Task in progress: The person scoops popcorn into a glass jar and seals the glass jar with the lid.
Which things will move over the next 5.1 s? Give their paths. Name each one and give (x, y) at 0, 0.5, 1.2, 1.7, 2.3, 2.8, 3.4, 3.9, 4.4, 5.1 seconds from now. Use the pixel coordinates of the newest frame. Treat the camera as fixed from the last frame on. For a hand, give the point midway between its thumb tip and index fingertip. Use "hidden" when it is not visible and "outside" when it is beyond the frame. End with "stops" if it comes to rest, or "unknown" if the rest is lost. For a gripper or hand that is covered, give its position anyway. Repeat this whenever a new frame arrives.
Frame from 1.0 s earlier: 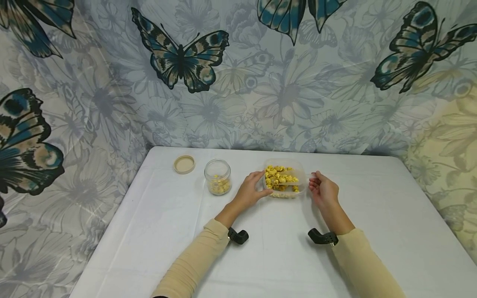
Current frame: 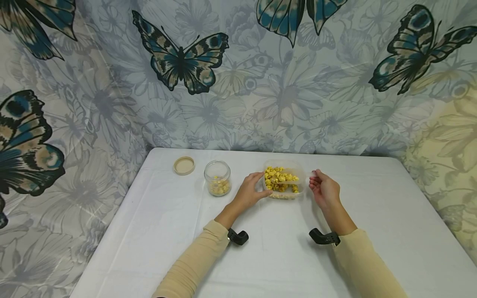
translucent plastic scoop: (291, 177) (291, 175) (289, 171) (289, 165) (286, 160) (281, 156) (270, 154) (261, 155) (251, 159) (246, 161)
left hand: (275, 182) (274, 182) (272, 179) (270, 174) (264, 169) (255, 165) (243, 165) (235, 165) (227, 167) (222, 173)
right hand: (322, 170) (321, 168) (319, 164) (320, 157) (317, 152) (311, 148) (299, 146) (289, 147) (280, 150) (274, 152)

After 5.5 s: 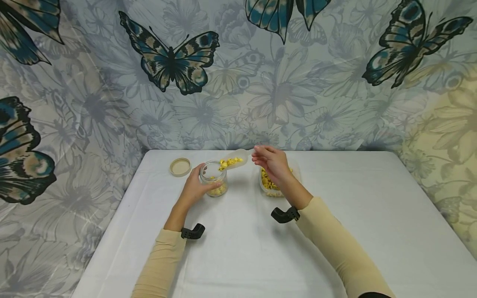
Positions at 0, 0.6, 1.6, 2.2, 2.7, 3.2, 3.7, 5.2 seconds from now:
translucent plastic scoop: (237, 159) (233, 157) (236, 159) (237, 158) (238, 157) (239, 158) (249, 153) (276, 150)
left hand: (218, 173) (218, 173) (218, 173) (218, 174) (218, 174) (217, 173) (217, 170) (237, 152)
right hand: (262, 146) (255, 142) (259, 144) (261, 143) (262, 143) (263, 143) (274, 138) (304, 134)

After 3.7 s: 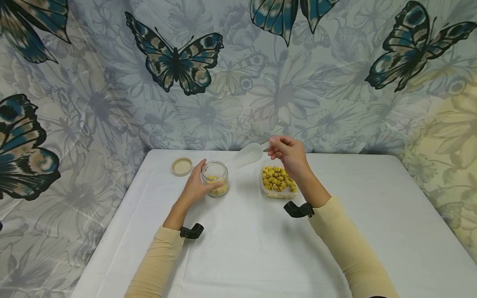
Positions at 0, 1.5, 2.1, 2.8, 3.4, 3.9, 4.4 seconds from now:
translucent plastic scoop: (251, 154) (278, 151) (289, 157) (296, 164) (297, 169) (295, 173) (295, 179)
left hand: (219, 170) (239, 152) (254, 157) (265, 169) (269, 177) (271, 180) (273, 180)
right hand: (276, 139) (307, 136) (318, 139) (320, 147) (316, 152) (307, 156) (313, 162)

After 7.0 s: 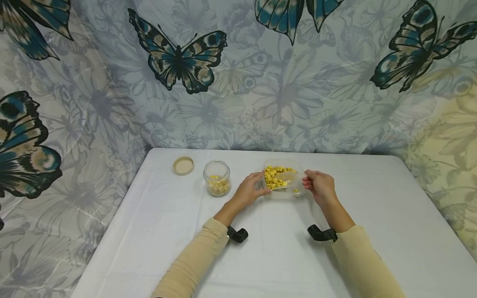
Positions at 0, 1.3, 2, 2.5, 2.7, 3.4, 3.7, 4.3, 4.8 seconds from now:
translucent plastic scoop: (287, 178) (292, 177) (293, 177) (295, 176) (294, 175) (292, 173) (291, 170) (287, 166) (283, 163)
left hand: (275, 180) (275, 180) (275, 180) (275, 181) (275, 182) (272, 180) (271, 178) (267, 173) (261, 168)
right hand: (313, 172) (323, 170) (324, 170) (326, 169) (326, 169) (324, 164) (321, 162) (318, 157) (316, 154)

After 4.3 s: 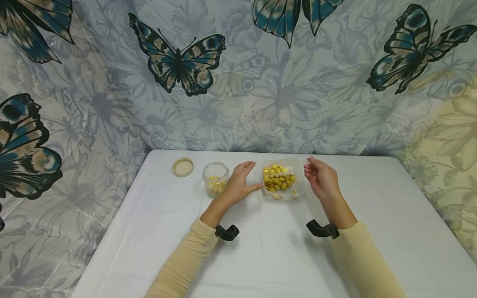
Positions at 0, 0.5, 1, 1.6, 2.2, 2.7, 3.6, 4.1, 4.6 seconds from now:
translucent plastic scoop: (285, 167) (282, 164) (278, 160) (269, 158) (257, 155) (248, 159) (238, 160) stops
left hand: (266, 174) (259, 169) (252, 166) (242, 165) (227, 165) (221, 169) (222, 175) stops
right hand: (315, 158) (313, 155) (310, 153) (300, 150) (286, 147) (276, 150) (263, 148) (253, 141) (260, 144)

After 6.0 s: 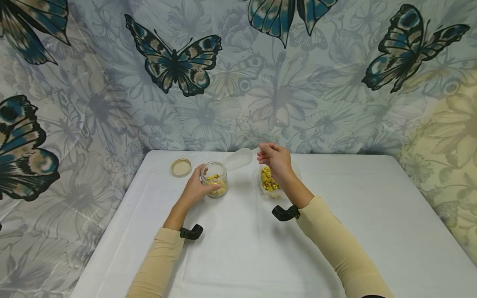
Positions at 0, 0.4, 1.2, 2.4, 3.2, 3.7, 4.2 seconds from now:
translucent plastic scoop: (240, 160) (244, 158) (255, 154) (270, 147) (284, 152) (293, 159) (295, 161)
left hand: (219, 174) (219, 174) (218, 170) (236, 155) (258, 164) (265, 173) (269, 178)
right hand: (267, 144) (271, 143) (283, 141) (297, 131) (312, 135) (318, 143) (319, 144)

